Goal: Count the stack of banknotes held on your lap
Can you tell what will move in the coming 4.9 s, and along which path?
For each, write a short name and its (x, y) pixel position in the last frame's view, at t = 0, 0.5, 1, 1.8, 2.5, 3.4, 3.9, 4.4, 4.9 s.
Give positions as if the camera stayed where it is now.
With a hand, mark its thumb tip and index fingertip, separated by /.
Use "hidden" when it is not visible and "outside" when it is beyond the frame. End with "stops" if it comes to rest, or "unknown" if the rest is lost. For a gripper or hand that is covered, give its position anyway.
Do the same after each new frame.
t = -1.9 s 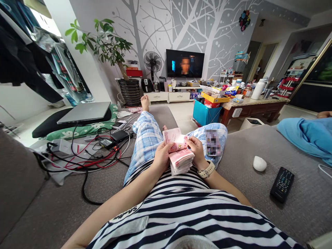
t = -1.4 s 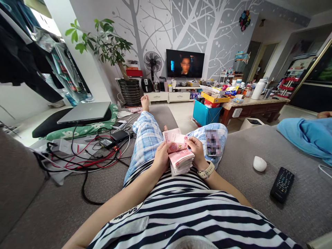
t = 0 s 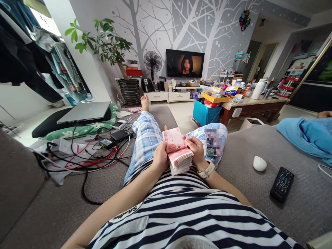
left hand: (169, 143)/(169, 146) (170, 143)/(171, 144) (169, 141)/(170, 143) (176, 144)/(175, 142) (169, 141)/(171, 142) (169, 141)/(170, 143) (170, 141)/(171, 143) (169, 140)/(171, 141) (173, 142)/(174, 142)

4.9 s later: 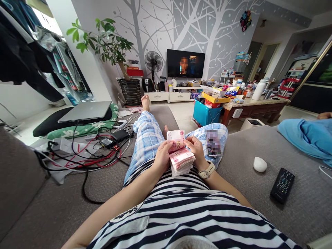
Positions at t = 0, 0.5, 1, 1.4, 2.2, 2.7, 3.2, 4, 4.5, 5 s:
stack of banknotes: (179, 152) (179, 152) (179, 152) (179, 152) (179, 152) (179, 152) (179, 152) (173, 157) (176, 158) (180, 144)
right hand: (185, 141)/(185, 142) (185, 141)/(184, 142) (185, 141)/(185, 142) (185, 141)/(187, 142) (185, 140)/(185, 141) (185, 141)/(185, 143) (186, 141)/(186, 144) (183, 149)/(178, 147) (174, 157)/(173, 149) (180, 144)/(180, 143)

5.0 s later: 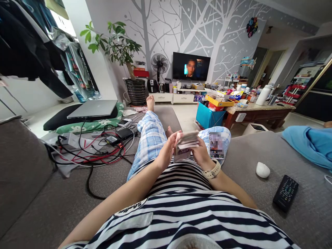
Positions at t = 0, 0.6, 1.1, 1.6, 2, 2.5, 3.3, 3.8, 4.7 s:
stack of banknotes: (186, 144) (175, 153) (167, 152) (168, 152) (168, 152) (169, 153) (169, 153) (169, 152) (169, 148)
left hand: (176, 138)/(182, 134) (172, 147)/(176, 140) (167, 146)/(170, 134) (166, 145)/(170, 136) (167, 145)/(172, 137) (168, 146)/(173, 137) (169, 145)/(173, 137) (170, 145)/(173, 137) (168, 143)/(169, 131)
right hand: (185, 144)/(186, 143) (174, 150)/(174, 148) (176, 161)/(176, 151) (175, 170)/(173, 160) (175, 171)/(172, 160) (177, 171)/(173, 159) (175, 170)/(172, 158) (176, 168)/(173, 159) (176, 152)/(178, 151)

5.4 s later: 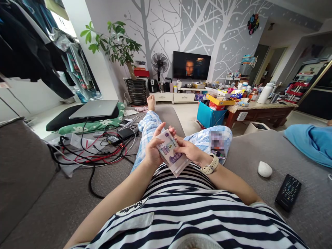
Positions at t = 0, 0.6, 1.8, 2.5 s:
stack of banknotes: (172, 152) (180, 140) (184, 146) (185, 147)
left hand: (164, 140)/(164, 123) (176, 140)/(179, 138) (182, 146)/(187, 150) (183, 148)/(187, 151)
right hand: (173, 150)/(170, 145) (184, 144)/(182, 142) (188, 141)/(185, 142) (189, 138)/(186, 139)

